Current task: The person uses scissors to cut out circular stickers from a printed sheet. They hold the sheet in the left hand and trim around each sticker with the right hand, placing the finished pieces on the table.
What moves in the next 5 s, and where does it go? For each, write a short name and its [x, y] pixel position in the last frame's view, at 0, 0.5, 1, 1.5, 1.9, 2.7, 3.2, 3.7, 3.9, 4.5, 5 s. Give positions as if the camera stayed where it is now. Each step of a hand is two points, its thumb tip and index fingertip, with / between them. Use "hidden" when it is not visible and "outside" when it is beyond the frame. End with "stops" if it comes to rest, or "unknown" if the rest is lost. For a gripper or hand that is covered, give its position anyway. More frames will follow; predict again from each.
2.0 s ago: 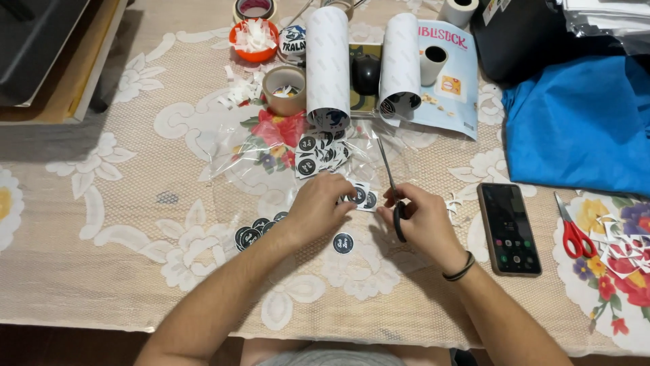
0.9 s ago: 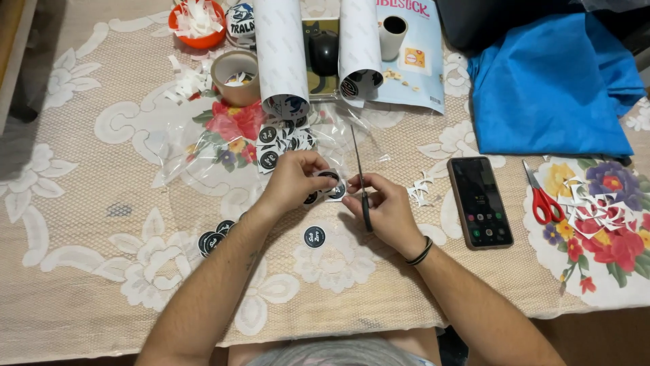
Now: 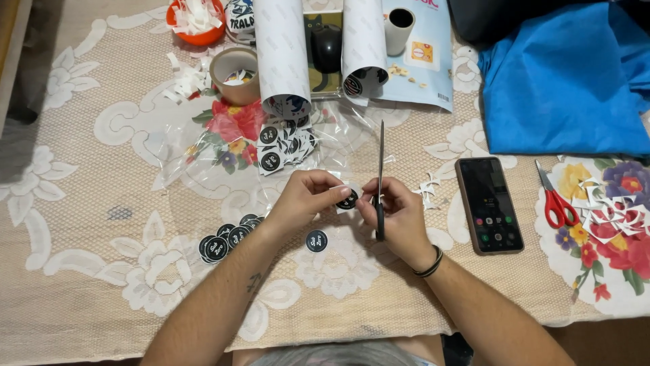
black-handled scissors: [380, 190] [389, 189] [394, 193] [398, 162] [452, 150] [368, 203] [367, 197] [365, 196] [364, 195] [361, 193] [363, 190]
round black sticker on white backing: [346, 198] [351, 194] [350, 193] [348, 188] [359, 161] [329, 169] [325, 167] [324, 161] [326, 159] [320, 157] [325, 162]
left hand: [350, 192]/[347, 195] [355, 195]/[349, 202] [359, 198]/[331, 209] [359, 194]/[330, 202] [376, 173]/[377, 163] [343, 171]/[341, 186] [339, 165]/[324, 206] [339, 159]/[324, 199] [340, 158]/[325, 194] [335, 157]/[324, 186] [339, 166]/[332, 179]
right hand: [358, 203]/[364, 191] [363, 202]/[372, 192] [368, 202]/[379, 193] [374, 190]/[381, 172] [390, 167]/[412, 150] [323, 230]/[343, 227] [324, 206]/[346, 220] [325, 202]/[344, 215] [323, 200]/[346, 213] [330, 204]/[349, 217] [328, 211]/[348, 213]

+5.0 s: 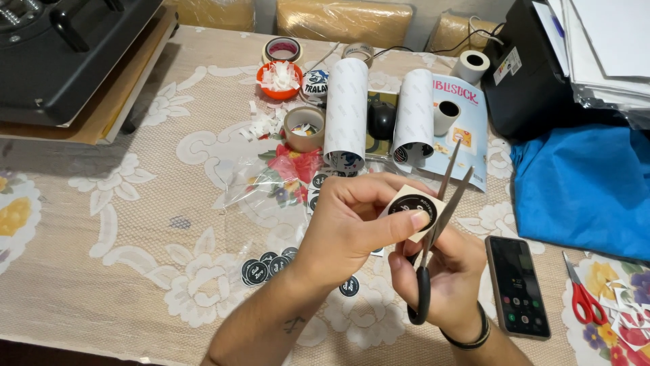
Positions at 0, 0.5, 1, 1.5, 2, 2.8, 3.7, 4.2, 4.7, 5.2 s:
round black sticker on white backing: [412, 213] [405, 213] [413, 213] [411, 209] [408, 208] [398, 209] [412, 197] [414, 198] [411, 197] [408, 199]
left hand: [425, 218]/[417, 227] [418, 221]/[413, 218] [425, 216]/[418, 226] [423, 210]/[415, 224] [419, 212]/[413, 216] [410, 217]/[405, 209] [422, 196]/[417, 223] [425, 196]/[415, 230] [418, 198]/[421, 184] [414, 199]/[416, 193]
right hand: [395, 254]/[412, 259] [397, 257]/[414, 266] [399, 255]/[411, 259] [396, 252]/[410, 257] [393, 252]/[413, 263] [398, 262]/[419, 271] [396, 247]/[413, 259] [396, 245]/[415, 257] [400, 250]/[424, 262] [406, 257]/[423, 265]

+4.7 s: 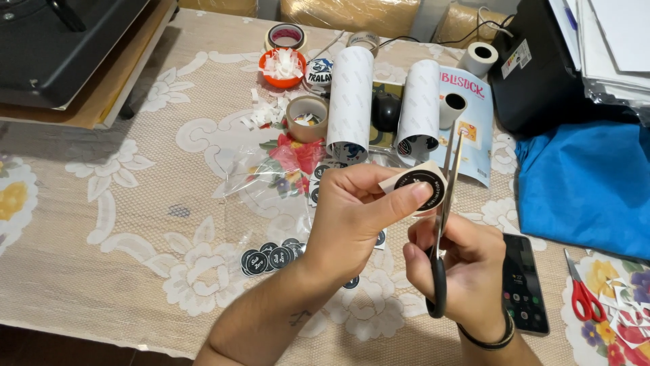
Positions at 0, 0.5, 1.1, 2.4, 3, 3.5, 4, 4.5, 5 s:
black-handled scissors: [440, 227] [443, 229] [447, 239] [448, 231] [453, 235] [456, 241] [462, 255] [450, 229] [449, 227]
round black sticker on white backing: [418, 189] [416, 192] [412, 197] [426, 201] [423, 205] [421, 210] [419, 219] [419, 194] [423, 195]
left hand: [426, 191]/[429, 177] [423, 191]/[424, 186] [421, 200]/[422, 182] [432, 202]/[439, 193] [432, 209]/[439, 192] [430, 218]/[430, 205] [431, 228]/[436, 211] [436, 203]/[442, 189] [434, 200]/[439, 186]
right hand: [405, 243]/[429, 257] [411, 251]/[427, 260] [420, 265]/[438, 275] [410, 248]/[431, 260] [417, 259]/[434, 267] [426, 270]/[442, 279] [439, 284]/[452, 291] [417, 257]/[432, 267] [412, 249]/[433, 262]

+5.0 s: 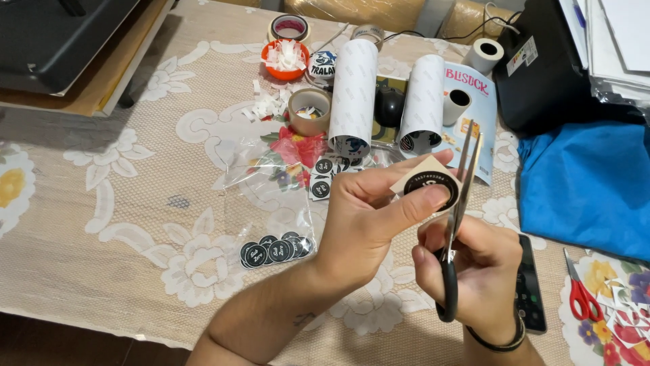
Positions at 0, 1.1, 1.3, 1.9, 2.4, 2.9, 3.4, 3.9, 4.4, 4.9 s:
black-handled scissors: [454, 224] [460, 233] [460, 233] [461, 241] [468, 244] [448, 220] [455, 221] [456, 225] [457, 230] [462, 239]
round black sticker on white backing: [431, 190] [432, 206] [430, 206] [428, 212] [433, 212] [432, 188] [438, 191] [434, 192] [430, 196] [430, 202]
left hand: [441, 196]/[447, 182] [447, 213]/[450, 199] [444, 214]/[447, 199] [441, 221]/[446, 201] [444, 223]/[452, 200] [441, 190]/[436, 211] [446, 195]/[439, 217] [442, 199]/[443, 195] [438, 203]/[437, 198] [437, 210]/[437, 200]
right hand: [416, 245]/[436, 258] [425, 255]/[442, 263] [426, 257]/[441, 264] [432, 269]/[446, 277] [436, 273]/[449, 282] [410, 236]/[431, 252] [417, 238]/[436, 250] [419, 244]/[436, 254] [421, 253]/[439, 265] [430, 262]/[446, 273]

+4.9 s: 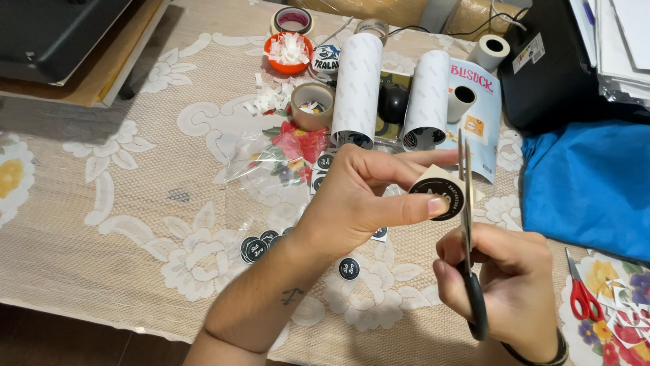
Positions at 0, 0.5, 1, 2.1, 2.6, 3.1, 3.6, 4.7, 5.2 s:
black-handled scissors: [467, 236] [471, 246] [473, 249] [463, 228] [464, 230] [468, 240] [474, 239] [464, 231] [463, 234]
left hand: [445, 207]/[444, 196] [442, 213]/[444, 200] [442, 215]/[446, 201] [456, 203]/[453, 215] [448, 207]/[446, 203] [446, 217]/[449, 202] [448, 214]/[452, 202] [454, 210]/[452, 211] [447, 215]/[441, 215]
right hand: [434, 259]/[450, 271] [445, 273]/[458, 282] [443, 273]/[456, 282] [426, 240]/[444, 255] [427, 251]/[446, 261] [436, 266]/[451, 275] [435, 264]/[454, 276] [428, 249]/[445, 261] [429, 258]/[443, 264]

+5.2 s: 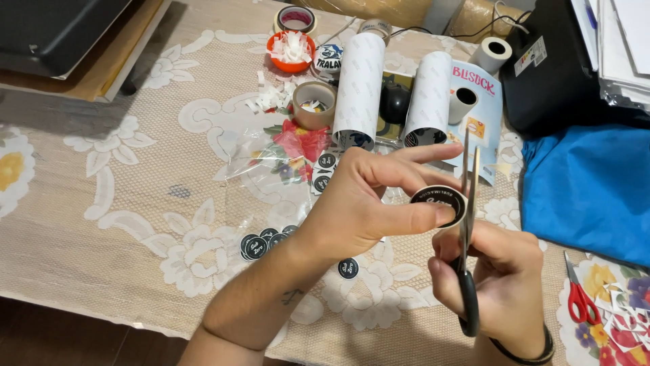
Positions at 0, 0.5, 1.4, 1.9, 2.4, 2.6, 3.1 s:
black-handled scissors: [465, 234] [467, 239] [471, 248] [477, 255] [555, 238] [559, 234] [503, 257]
round black sticker on white backing: [438, 206] [435, 209] [433, 210] [432, 214] [439, 216] [455, 227] [438, 299]
left hand: [451, 214]/[445, 215] [447, 220]/[449, 205] [445, 223]/[452, 202] [448, 228]/[457, 208] [452, 227]/[459, 217] [468, 238]/[476, 230] [446, 311]/[452, 295]
right hand: [431, 258]/[445, 264] [436, 264]/[451, 274] [446, 273]/[459, 281] [450, 279]/[464, 286] [475, 245]/[507, 245] [486, 231]/[521, 243] [480, 263]/[491, 247]

